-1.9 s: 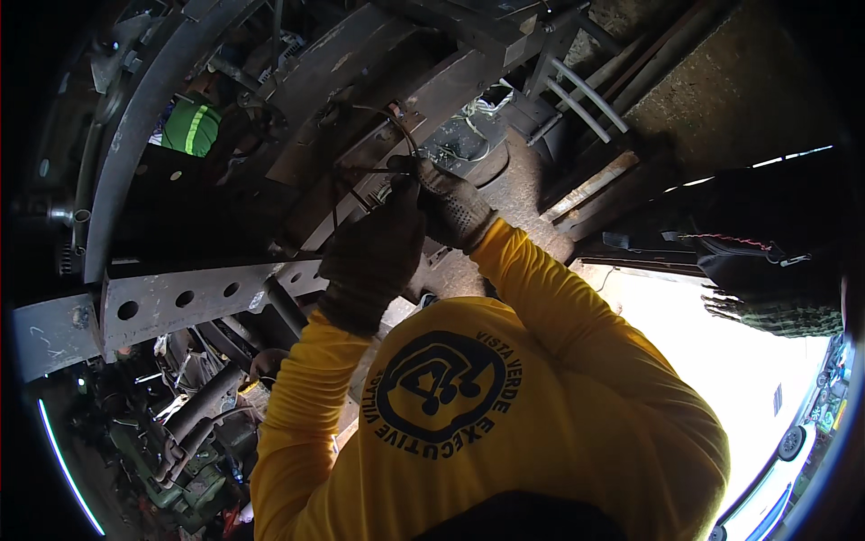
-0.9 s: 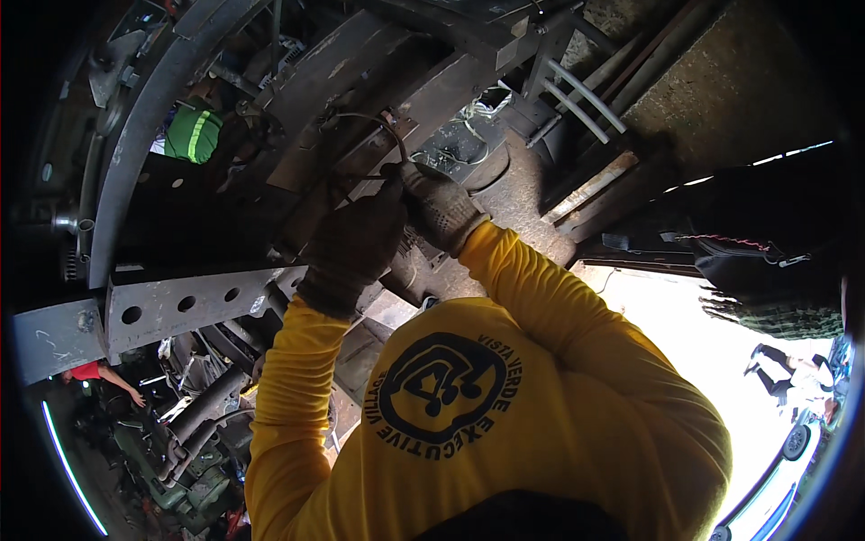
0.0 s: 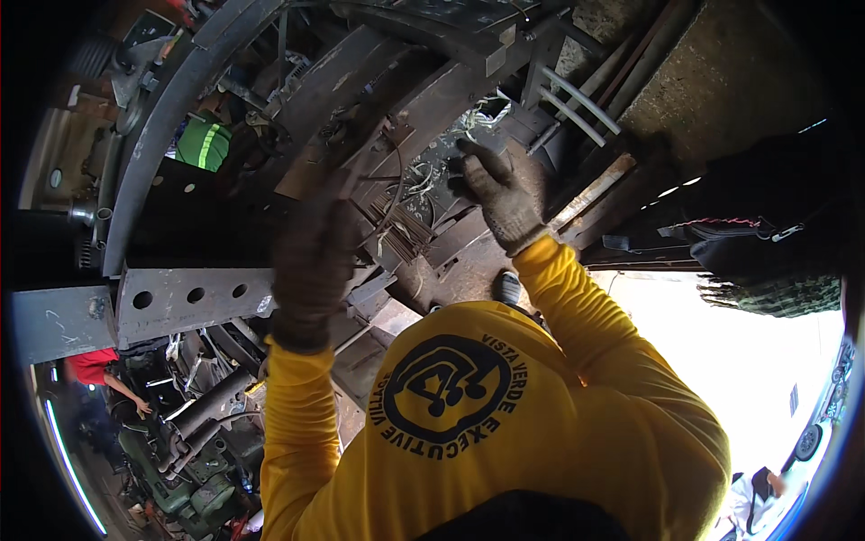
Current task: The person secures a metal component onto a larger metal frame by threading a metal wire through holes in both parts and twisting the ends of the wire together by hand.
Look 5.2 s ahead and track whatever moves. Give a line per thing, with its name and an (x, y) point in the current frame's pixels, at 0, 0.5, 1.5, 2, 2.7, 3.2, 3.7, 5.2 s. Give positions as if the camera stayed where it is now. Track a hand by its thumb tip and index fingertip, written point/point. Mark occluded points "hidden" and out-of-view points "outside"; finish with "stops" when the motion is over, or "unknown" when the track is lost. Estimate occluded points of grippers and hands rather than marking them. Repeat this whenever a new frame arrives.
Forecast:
thin metal rod: (393, 146) (406, 122) outside outside stops
left hand: (355, 207)/(351, 176) (306, 169)/(319, 163) (314, 187)/(303, 180) (311, 197)/(313, 188) (302, 210)/(312, 192) (297, 208)/(304, 188) (295, 217)/(301, 197) (502, 207)/(504, 179)
right hand: (467, 160)/(459, 144) (540, 97)/(457, 116) (506, 1)/outside outside (441, 281)/(443, 279) (404, 271)/(408, 274) (402, 270)/(403, 270) (520, 304)/(515, 291)

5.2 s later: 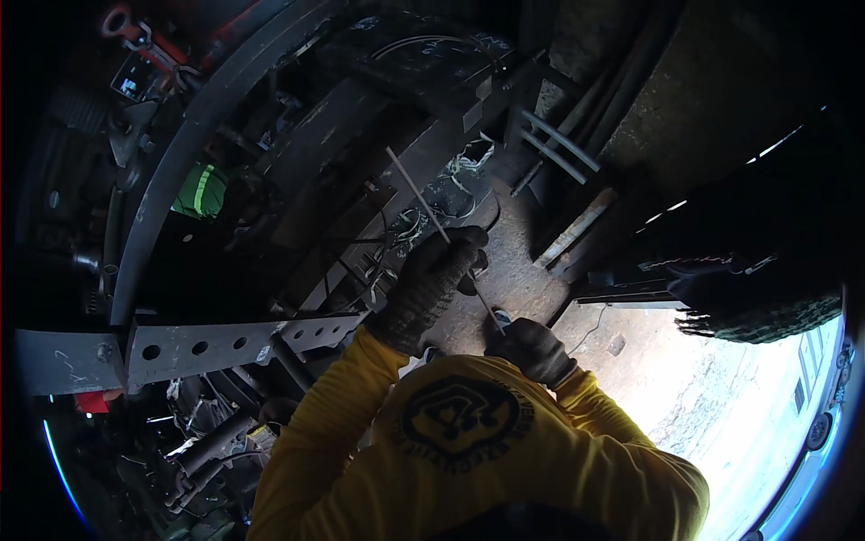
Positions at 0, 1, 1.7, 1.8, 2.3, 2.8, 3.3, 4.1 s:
thin metal rod: (445, 235) (450, 235) (443, 245) (444, 246) (447, 249) (410, 285) (439, 262) (406, 262)
left hand: (480, 266)/(481, 238) (299, 261)/(291, 245) (301, 256)/(295, 248) (301, 256)/(295, 248) (300, 257)/(297, 250) (304, 247)/(302, 243) (301, 259)/(292, 240) (301, 261)/(298, 248)
right hand: (505, 349)/(499, 338) (478, 264)/(465, 237) (469, 284)/(452, 257) (471, 286)/(452, 258) (468, 260)/(455, 258) (403, 300)/(389, 295) (441, 297)/(419, 280) (396, 289)/(385, 271)

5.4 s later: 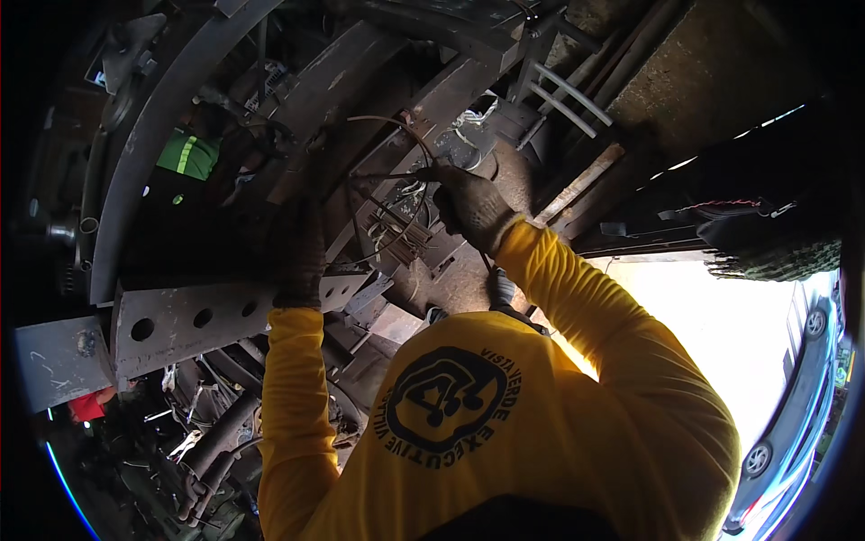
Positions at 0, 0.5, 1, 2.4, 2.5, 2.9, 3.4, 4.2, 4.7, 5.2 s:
thin metal rod: (434, 161) (436, 162) (430, 150) (409, 133) (406, 132) (406, 132) (434, 163) (481, 184) (476, 195) (478, 194)
left hand: (314, 205)/(309, 197) (322, 206)/(311, 198) (315, 204)/(305, 200) (315, 209)/(310, 200) (306, 213)/(309, 201) (312, 212)/(309, 203) (455, 213)/(444, 187) (503, 268)/(481, 206) (496, 258)/(474, 215) (505, 254)/(479, 214)
right hand: (437, 185)/(419, 181) (431, 194)/(411, 207) (438, 200)/(416, 185) (438, 160)/(414, 179) (438, 156)/(409, 181) (433, 162)/(411, 181) (443, 247)/(436, 220) (481, 209)/(476, 222) (480, 213)/(467, 227) (483, 218)/(468, 223)

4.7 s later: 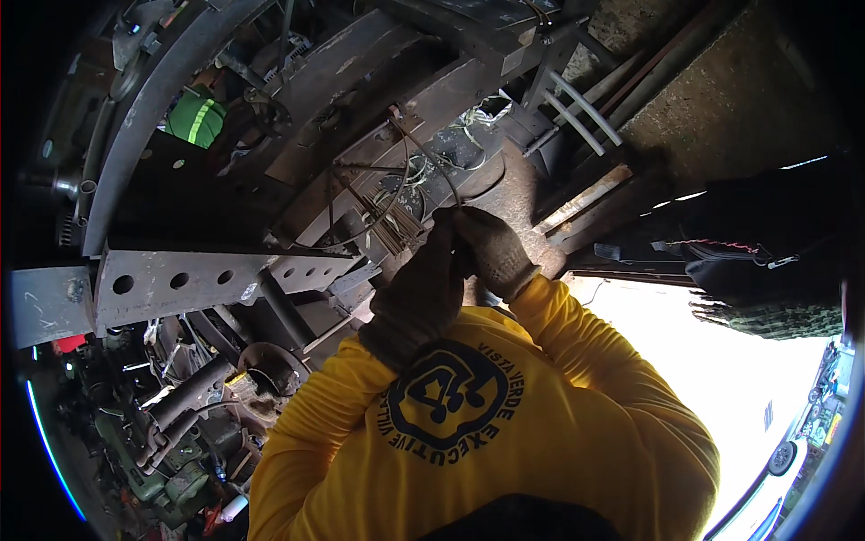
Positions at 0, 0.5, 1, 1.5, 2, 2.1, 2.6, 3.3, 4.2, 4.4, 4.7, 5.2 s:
thin metal rod: (456, 196) (457, 195) (456, 199) (439, 176) (422, 165) (421, 166) (413, 157) (413, 154) (416, 158) (416, 155) (417, 150) (413, 147)
left hand: (465, 262)/(449, 215) (473, 260)/(453, 215) (465, 270)/(451, 210) (445, 270)/(441, 229) (426, 256)/(425, 226) (424, 253)/(423, 223) (416, 242)/(407, 211) (394, 234)/(393, 191) (418, 221)/(413, 192) (419, 217)/(414, 189) (402, 221)/(405, 194) (416, 211)/(409, 184)
right hand: (458, 214)/(445, 226) (459, 220)/(445, 223) (484, 172)/(448, 182) (441, 140)/(390, 167) (438, 134)/(386, 156) (432, 134)/(381, 158) (431, 128)/(384, 157) (433, 132)/(384, 155) (433, 152)/(389, 160) (431, 163)/(394, 161) (426, 163)/(394, 157) (430, 156)/(387, 161)

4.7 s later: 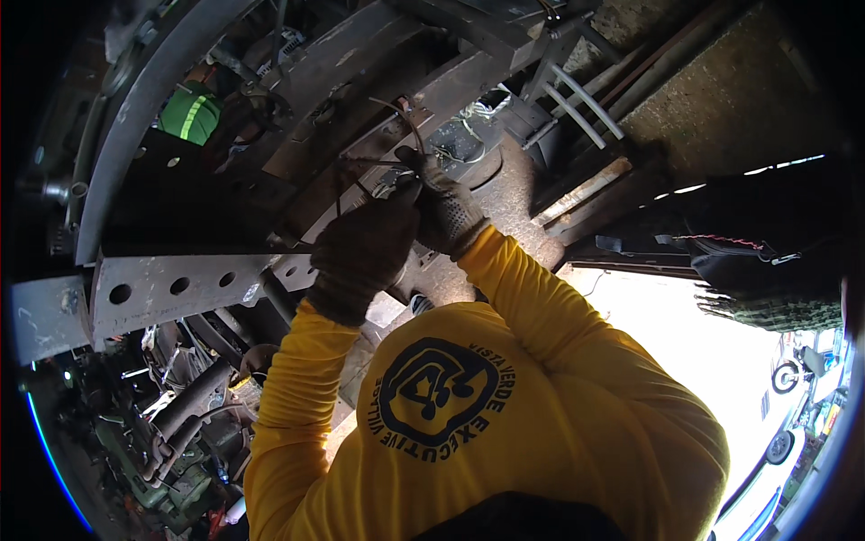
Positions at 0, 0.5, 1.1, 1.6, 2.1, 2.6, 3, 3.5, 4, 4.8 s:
thin metal rod: (420, 145) (416, 142) (412, 140) (409, 134) (408, 133) (408, 132) (404, 127) (403, 128) (398, 123) (434, 166)
left hand: (407, 218)/(410, 191) (421, 208)/(414, 181) (420, 210)/(413, 183) (409, 211)/(405, 185) (414, 203)/(408, 181) (411, 206)/(406, 184) (414, 200)/(403, 190) (408, 200)/(402, 180) (407, 201)/(400, 180) (397, 212)/(385, 180)
right hand: (429, 158)/(395, 153) (434, 151)/(389, 157) (430, 157)/(391, 160) (420, 157)/(389, 158) (420, 155)/(393, 160) (419, 157)/(387, 158) (422, 153)/(389, 156) (414, 157)/(393, 155) (409, 154)/(384, 154) (481, 150)/(478, 119)

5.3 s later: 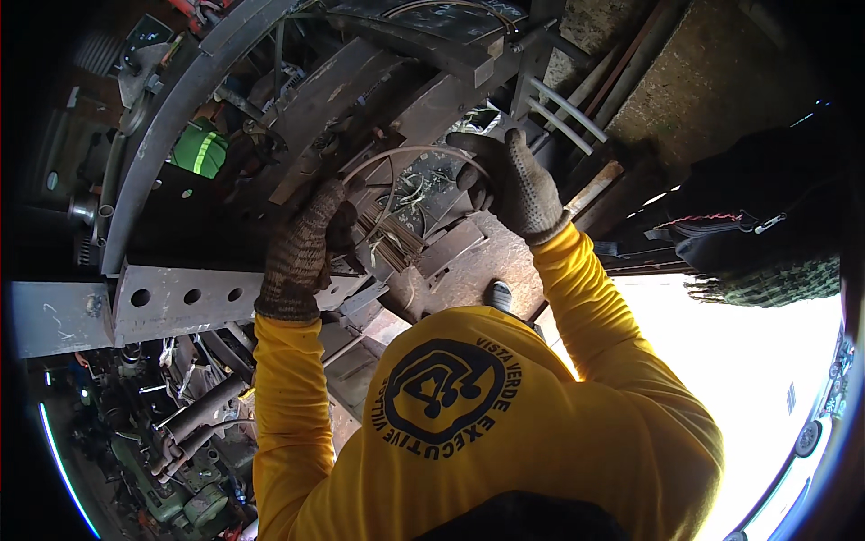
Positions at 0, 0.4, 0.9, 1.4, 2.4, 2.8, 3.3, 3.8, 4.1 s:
thin metal rod: (412, 149) (398, 74) outside hidden hidden hidden hidden hidden hidden
thin metal rod: hidden hidden hidden hidden hidden hidden (388, 270) (398, 295) (395, 294)
left hand: (335, 179)/(344, 180) (295, 169)/(288, 156) (289, 192)/(291, 189) (290, 199)/(285, 196) (280, 213)/(285, 201) (271, 224)/(276, 211) (271, 228)/(275, 215) (276, 226)/(278, 212) (277, 218)/(279, 205)
right hand: (518, 126)/(454, 146) (498, 86)/(482, 94) (493, 10)/(491, 6) (490, 2)/outside (400, 288)/(405, 280) (390, 285)/(397, 281) (393, 298)/(398, 296) (407, 310)/(412, 311) (402, 305)/(407, 309)

